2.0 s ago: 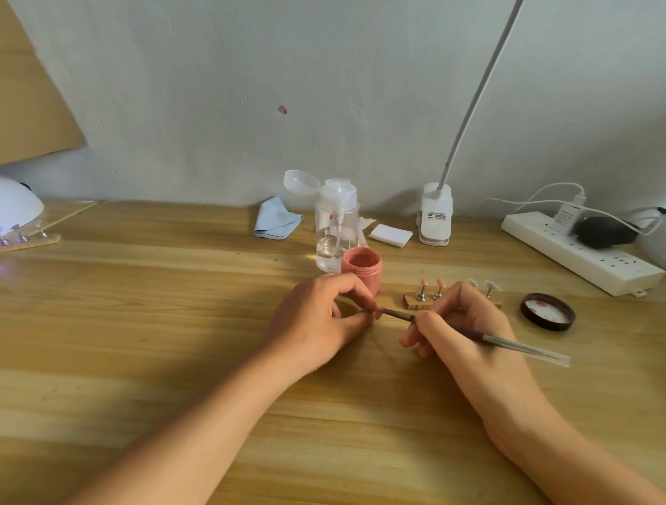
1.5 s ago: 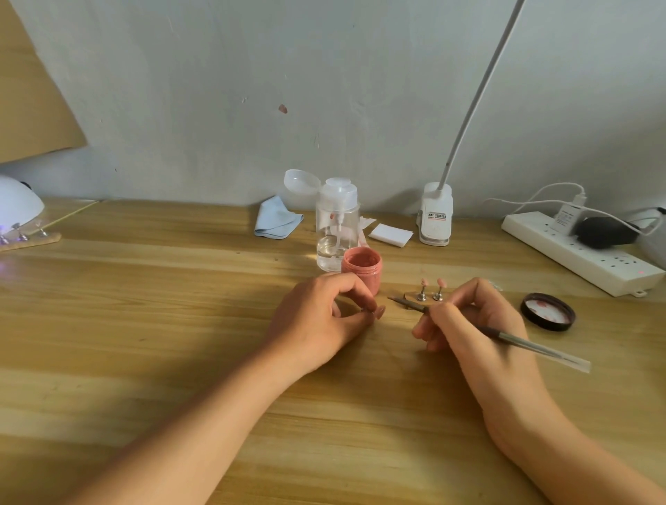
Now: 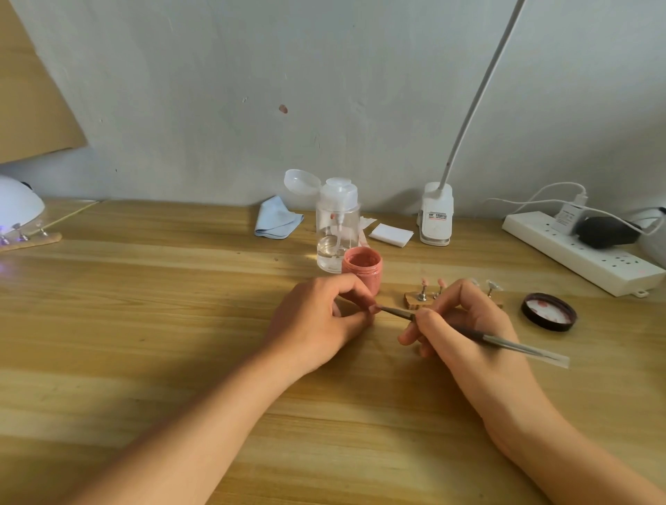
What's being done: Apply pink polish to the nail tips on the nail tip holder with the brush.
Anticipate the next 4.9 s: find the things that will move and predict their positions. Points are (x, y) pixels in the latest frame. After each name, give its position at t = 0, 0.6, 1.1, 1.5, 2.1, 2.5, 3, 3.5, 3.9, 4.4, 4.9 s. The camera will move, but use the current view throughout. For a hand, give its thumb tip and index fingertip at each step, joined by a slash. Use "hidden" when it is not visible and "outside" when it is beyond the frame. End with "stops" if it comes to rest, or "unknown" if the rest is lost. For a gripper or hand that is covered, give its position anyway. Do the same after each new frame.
nail brush with clear end: (475, 334) (478, 333) (480, 333) (484, 333) (473, 339) (477, 338) (495, 328) (482, 331) (481, 331) (488, 332) (493, 326)
right hand: (417, 314)/(432, 322) (419, 311)/(432, 322) (423, 312)/(437, 320) (425, 312)/(438, 320) (413, 318)/(425, 321) (417, 317)/(431, 321) (437, 305)/(447, 315) (426, 310)/(437, 319) (426, 309)/(436, 319) (430, 310)/(440, 321) (445, 286)/(447, 292)

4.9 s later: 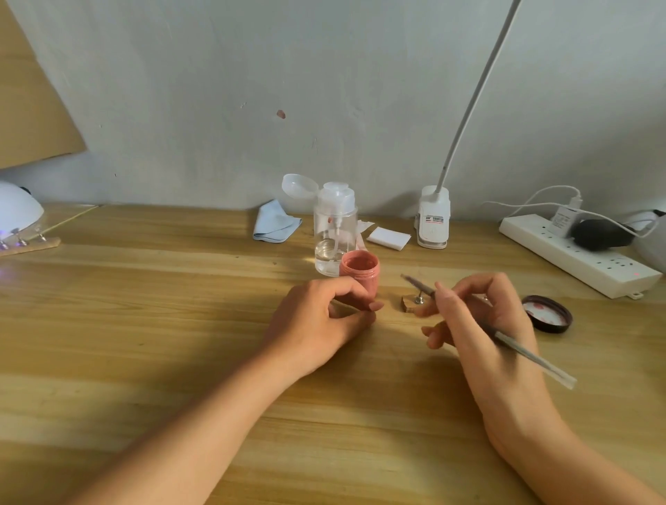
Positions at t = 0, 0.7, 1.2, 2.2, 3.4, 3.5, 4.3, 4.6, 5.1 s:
nail brush with clear end: (488, 329) (475, 327) (498, 321) (499, 310) (496, 307) (524, 319) (506, 331) stops
wooden nail tip holder: (416, 305) (416, 305) (416, 305) (451, 308) stops
nail tip on metal stand: (374, 306) (420, 301) (429, 295) hidden (458, 300) (457, 299) (456, 292) stops
left hand: (379, 315)/(376, 312) (411, 308)/(408, 289) (430, 300)/(407, 285) (419, 312)/(418, 297) (425, 294)/(419, 294) stops
right hand: (441, 289)/(443, 295) (411, 313)/(445, 292) (430, 304)/(468, 279) (462, 309)/(476, 281) (471, 276)/(475, 263) (464, 288)/(466, 285) (454, 314)/(461, 310) stops

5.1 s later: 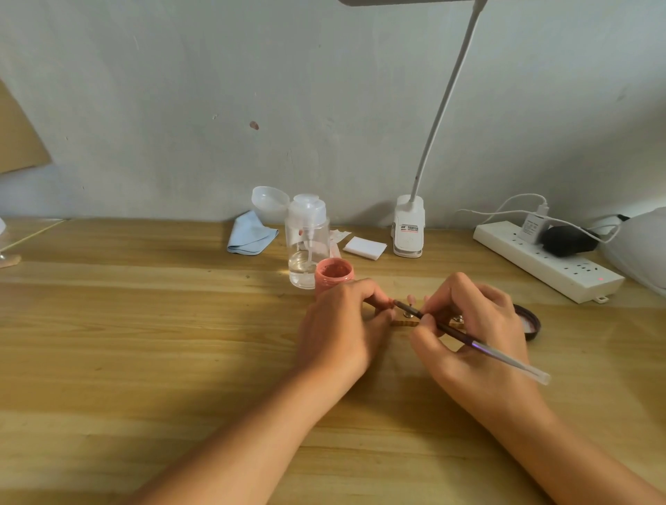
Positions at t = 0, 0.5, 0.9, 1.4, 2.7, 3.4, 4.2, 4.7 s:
nail brush with clear end: (470, 342) (488, 311) (468, 312) (465, 313) (387, 367) (390, 351) (408, 313) (406, 314)
pink polish jar: (334, 274) (334, 274) (334, 274) (334, 274) (334, 274) (335, 288) (345, 294) (336, 291)
wooden nail tip holder: (418, 322) (425, 321) (423, 316) (426, 314) (405, 308) stops
nail tip on metal stand: hidden (443, 309) (443, 313) (444, 310) hidden (375, 341) stops
left hand: (395, 308)/(390, 309) (398, 306)/(395, 304) (393, 322)/(395, 309) (391, 316)/(395, 306) (341, 306)/(301, 292) (354, 299)/(323, 270) (360, 321)/(332, 278) (356, 311)/(321, 276)
right hand: (421, 327)/(427, 321) (457, 283)/(450, 275) (446, 318)/(451, 291) (447, 322)/(453, 291) (379, 367)/(366, 330) (354, 349)/(362, 317) (379, 316)/(376, 305) (379, 317)/(375, 306)

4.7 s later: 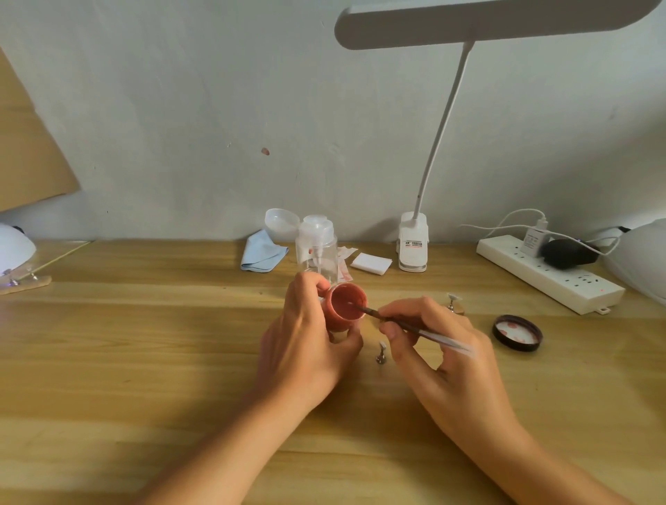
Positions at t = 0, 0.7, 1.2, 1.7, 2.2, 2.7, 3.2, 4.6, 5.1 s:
nail brush with clear end: (410, 327) (485, 342) stops
pink polish jar: (344, 306) (332, 298) stops
left hand: (364, 325)/(330, 292) (382, 369)/(365, 347) (382, 354)/(382, 347) (383, 353)/(382, 345) (384, 354)/(383, 347) (383, 355)/(385, 347) (384, 355)/(389, 344) (378, 351)/(387, 349) (380, 352)/(391, 347)
right hand: (385, 330)/(381, 319) (423, 310)/(426, 323) (412, 329)/(425, 345) (412, 321)/(424, 339) (407, 315)/(424, 338) (410, 324)/(424, 341) (408, 321)/(424, 344) (409, 319)/(424, 339) (413, 332)/(426, 342)

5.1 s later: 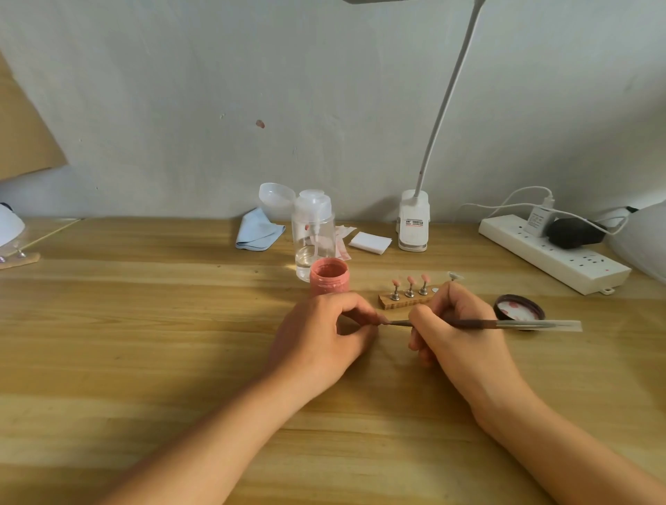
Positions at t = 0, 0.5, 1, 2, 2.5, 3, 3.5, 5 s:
nail brush with clear end: (483, 324) (485, 320) (483, 321) (491, 329) (370, 239) (423, 261) (477, 333) (481, 329)
right hand: (412, 311)/(425, 321) (417, 308)/(427, 320) (415, 307)/(429, 320) (409, 284)/(423, 299) (351, 236)/(361, 245) (394, 237)/(394, 251) (417, 309)/(432, 327) (425, 300)/(437, 322)

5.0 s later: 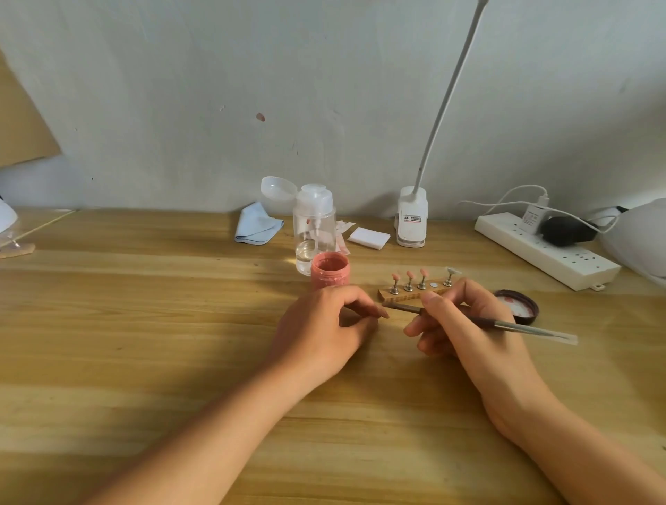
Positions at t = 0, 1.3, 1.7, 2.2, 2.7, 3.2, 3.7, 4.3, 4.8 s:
nail brush with clear end: (480, 322) (490, 323) (487, 323) (500, 321) (485, 322) (481, 324) (483, 323) (469, 286) (365, 234)
right hand: (426, 294)/(437, 315) (435, 308)/(445, 321) (430, 309)/(440, 323) (443, 300)/(452, 315) (432, 301)/(446, 317) (426, 302)/(442, 323) (428, 302)/(440, 319) (419, 271)/(417, 272) (338, 240)/(351, 248)

